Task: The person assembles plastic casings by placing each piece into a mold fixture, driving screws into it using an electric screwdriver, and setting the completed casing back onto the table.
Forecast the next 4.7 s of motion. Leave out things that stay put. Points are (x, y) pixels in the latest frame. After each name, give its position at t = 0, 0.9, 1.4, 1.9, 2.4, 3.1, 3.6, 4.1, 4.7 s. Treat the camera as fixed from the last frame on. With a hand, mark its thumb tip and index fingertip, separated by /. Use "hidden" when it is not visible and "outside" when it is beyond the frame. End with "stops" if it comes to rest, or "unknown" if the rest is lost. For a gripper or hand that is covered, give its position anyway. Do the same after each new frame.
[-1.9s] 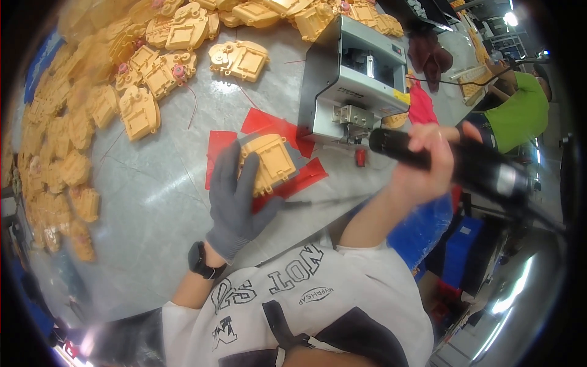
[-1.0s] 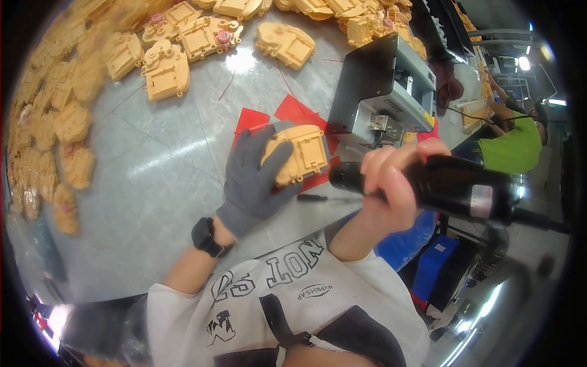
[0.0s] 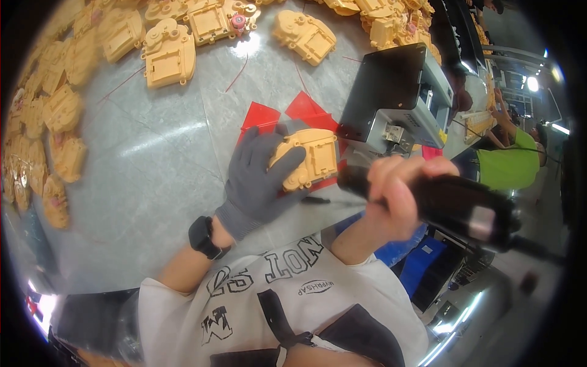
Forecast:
black electric screwdriver: (431, 195) (404, 199) (413, 224) (413, 259) (415, 253) (419, 243) (432, 221) (427, 215) (422, 195)
left hand: (298, 187)/(299, 150) (300, 187)/(301, 147) (303, 189)/(303, 151) (305, 204)/(303, 194) (303, 202)/(302, 193) (306, 203)/(310, 180) (297, 186)/(299, 148) stops
right hand: (392, 178)/(431, 156) (386, 188)/(410, 168) (405, 216)/(430, 195) (405, 262)/(442, 231) (406, 258)/(446, 225) (415, 246)/(452, 212) (419, 212)/(456, 184) (402, 200)/(444, 174) (390, 179)/(432, 154)

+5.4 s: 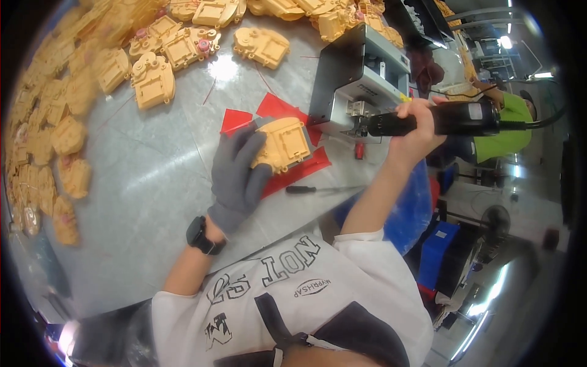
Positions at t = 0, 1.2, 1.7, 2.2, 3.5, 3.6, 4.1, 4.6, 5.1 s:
black electric screwdriver: (433, 120) (350, 175) (335, 160) (319, 182) (436, 169) (460, 146) (421, 163) (360, 104) (351, 75)
yellow plastic casing: (280, 145) (278, 149) (279, 148) (280, 149) (278, 149) (278, 149) (278, 149) (268, 152) hidden
left hand: (262, 166)/(261, 136) (258, 162)/(257, 142) (259, 160)/(259, 138) (259, 162)/(261, 139) (227, 140)/(234, 109) (204, 144)/(217, 125) (236, 153)/(236, 139) (237, 155)/(239, 145) (281, 99)/(230, 31)
right hand: (415, 104)/(433, 94) (297, 178)/(326, 136) (303, 178)/(342, 114) (288, 195)/(325, 146) (432, 166)/(451, 137) (454, 131)/(467, 112) (402, 152)/(423, 125) (306, 100)/(341, 54) (277, 94)/(308, 55)

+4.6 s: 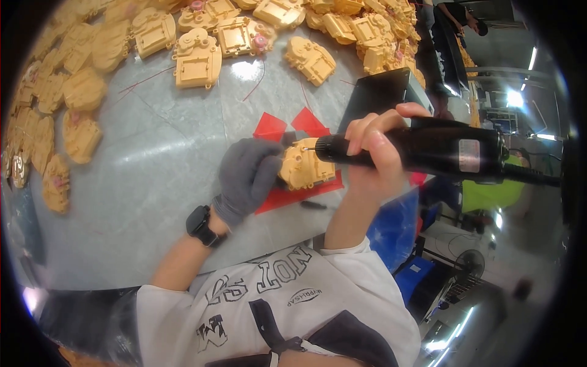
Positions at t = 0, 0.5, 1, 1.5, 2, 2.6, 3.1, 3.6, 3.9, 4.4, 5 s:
black electric screwdriver: (413, 150) (412, 124) (519, 86) (464, 180) (430, 216) (419, 207) (410, 210) (414, 221) (414, 220) (446, 166) (441, 168)
yellow plastic casing: (305, 164) hidden hidden hidden (309, 163) (63, 314) hidden hidden hidden hidden hidden
yellow plastic casing: (81, 138) (81, 138) (81, 138) (81, 138) (81, 138) (81, 138) (93, 125) (312, 160) stops
left hand: (270, 159)/(272, 149) (365, 130)/(342, 50) (436, 119)/(406, 65) (458, 115)/(435, 87) (302, 178)/(286, 157) (61, 263)/(74, 261) (103, 135)/(74, 118) (308, 167)/(317, 131) (309, 154)/(317, 120) (283, 166)/(284, 137) (247, 159)/(249, 131)
right hand: (370, 132)/(407, 102) (344, 118)/(380, 92) (340, 126)/(367, 106) (325, 121)/(339, 104) (446, 214)/(450, 202) (433, 203)/(437, 187) (424, 205)/(427, 186) (420, 218)/(428, 199) (418, 217)/(426, 201) (432, 153)/(447, 145) (421, 157)/(437, 143)

